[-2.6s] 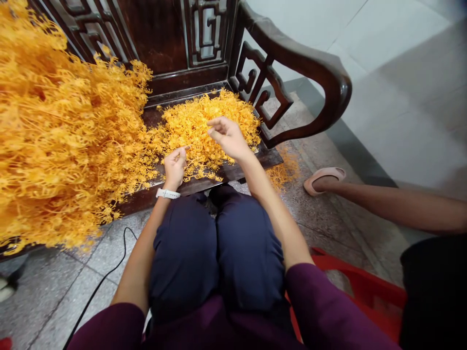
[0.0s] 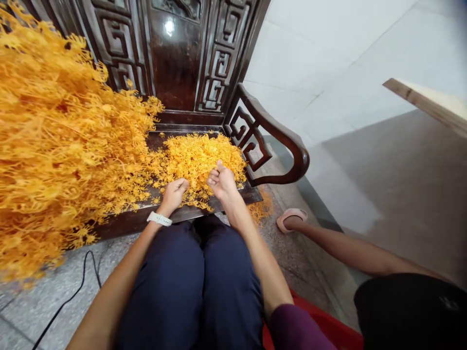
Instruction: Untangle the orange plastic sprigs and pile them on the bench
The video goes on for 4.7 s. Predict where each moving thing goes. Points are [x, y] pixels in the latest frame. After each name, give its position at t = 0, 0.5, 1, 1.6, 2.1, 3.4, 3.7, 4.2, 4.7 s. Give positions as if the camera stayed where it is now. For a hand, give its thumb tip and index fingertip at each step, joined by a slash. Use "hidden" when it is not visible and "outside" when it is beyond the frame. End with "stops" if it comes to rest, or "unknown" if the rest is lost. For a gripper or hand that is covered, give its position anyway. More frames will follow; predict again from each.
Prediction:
thin branched orange plastic sprig: [185, 185] [187, 184] [190, 183] [189, 185] [185, 183] [174, 182] [176, 179] [213, 126] [250, 111]
left hand: [190, 182]/[183, 193] [187, 182]/[183, 193] [192, 185]/[187, 184] [189, 181]/[185, 193] [190, 182]/[191, 182] [184, 177]/[183, 180] [186, 177]/[181, 172] [217, 130]/[213, 125] [250, 88]/[243, 101]
right hand: [215, 156]/[218, 169] [204, 160]/[209, 167] [195, 177]/[200, 180] [190, 186]/[201, 191] [187, 180]/[193, 184] [221, 159]/[225, 152] [214, 168]/[214, 168] [238, 144]/[238, 140] [240, 122]/[233, 135]

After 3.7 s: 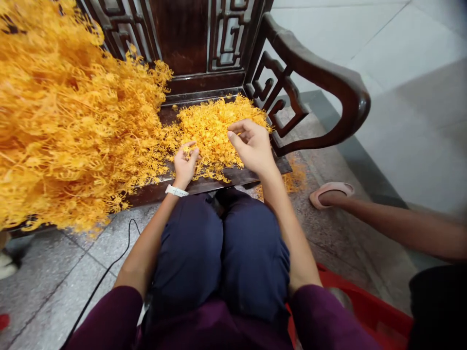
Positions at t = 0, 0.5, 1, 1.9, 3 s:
thin branched orange plastic sprig: [190, 150] [221, 70] [273, 32] [215, 37] outside
left hand: [199, 146]/[195, 143] [228, 76]/[222, 72] outside/[263, 16] [189, 40]/[201, 43] [169, 8]/[178, 0]
right hand: [227, 130]/[228, 132] [254, 89]/[255, 86] [259, 57]/[249, 79] [267, 77]/[278, 84] [259, 121]/[263, 94]

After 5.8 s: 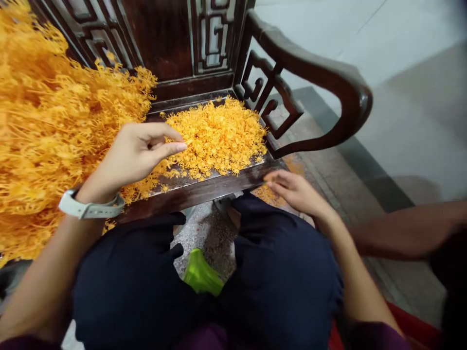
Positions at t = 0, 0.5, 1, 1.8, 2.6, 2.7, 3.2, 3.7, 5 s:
thin branched orange plastic sprig: [185, 145] [216, 99] [197, 96] [209, 111] [214, 11] outside [221, 0] [213, 81] [225, 92]
left hand: [188, 147]/[182, 149] [220, 103]/[212, 102] [201, 128]/[204, 63] [207, 136]/[192, 149] [204, 9]/[184, 66] outside/[181, 59] [247, 79]/[200, 87] [212, 116]/[204, 94] [217, 113]/[214, 121]

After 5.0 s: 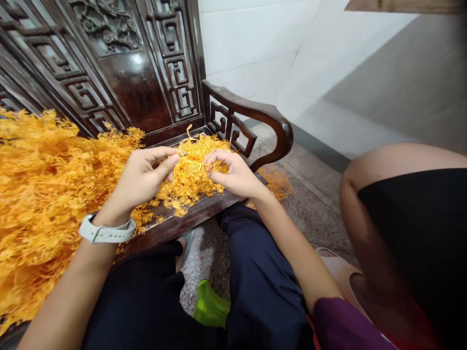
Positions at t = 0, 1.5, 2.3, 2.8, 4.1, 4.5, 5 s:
thin branched orange plastic sprig: [188, 146] [183, 149] [164, 147] [158, 134] hidden hidden hidden
leafy orange plastic sprig: hidden hidden hidden hidden hidden [177, 152] [105, 130]
left hand: [183, 160]/[185, 163] [182, 162]/[175, 172] [161, 156]/[157, 169] [167, 149]/[164, 158] [191, 157]/[186, 174] [183, 164]/[175, 173] [135, 147]/[122, 148]
right hand: [209, 173]/[209, 173] [199, 169]/[214, 168] [196, 161]/[201, 180] [191, 156]/[194, 163] [190, 169]/[187, 179] [189, 179]/[184, 190] [163, 244]/[153, 256]

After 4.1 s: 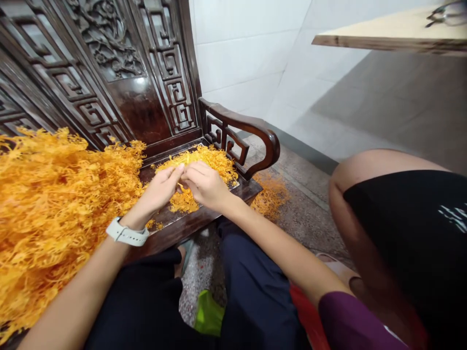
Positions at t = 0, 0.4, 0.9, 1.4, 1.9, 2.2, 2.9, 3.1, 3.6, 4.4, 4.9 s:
leafy orange plastic sprig: hidden [175, 163] [113, 146] [147, 166] [155, 172] [153, 185] [149, 165] [135, 152] [141, 180] [155, 186] [155, 187]
left hand: [187, 167]/[183, 182] [180, 173]/[173, 181] [138, 159]/[127, 161] [151, 167]/[148, 179] [157, 178]/[158, 185] [161, 187]/[158, 189] [157, 164]/[155, 165] [146, 149]/[144, 152] [151, 180]/[146, 181] [160, 189]/[160, 187] [161, 182]/[159, 183]
right hand: [187, 177]/[184, 186] [185, 186]/[181, 196] [162, 246]/[153, 257] [168, 166]/[171, 167] [151, 183]/[163, 181] [158, 184]/[165, 181] [154, 171]/[160, 171] [143, 162]/[151, 162] [166, 181]/[166, 169] [157, 187]/[166, 188] [170, 175]/[174, 173]

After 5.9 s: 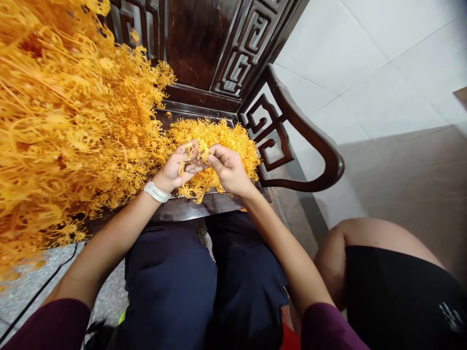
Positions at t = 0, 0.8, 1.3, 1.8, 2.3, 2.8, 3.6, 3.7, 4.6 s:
leafy orange plastic sprig: [196, 155] [198, 157] [195, 148] [199, 149] [201, 152] [194, 146] [211, 159] [208, 160] [204, 83]
left hand: [203, 151]/[193, 155] [201, 158]/[191, 161] [202, 139]/[198, 153] [208, 148]/[202, 154] [206, 156]/[200, 155] [202, 146]/[198, 154] [212, 166]/[212, 163] [213, 165]/[209, 165] [208, 52]/[212, 71]
right hand: [203, 155]/[207, 164] [205, 163]/[207, 169] [217, 148]/[217, 141] [213, 148]/[212, 154] [213, 150]/[213, 156] [225, 144]/[226, 146] [223, 148]/[220, 158] [223, 150]/[222, 158] [208, 168]/[219, 133]

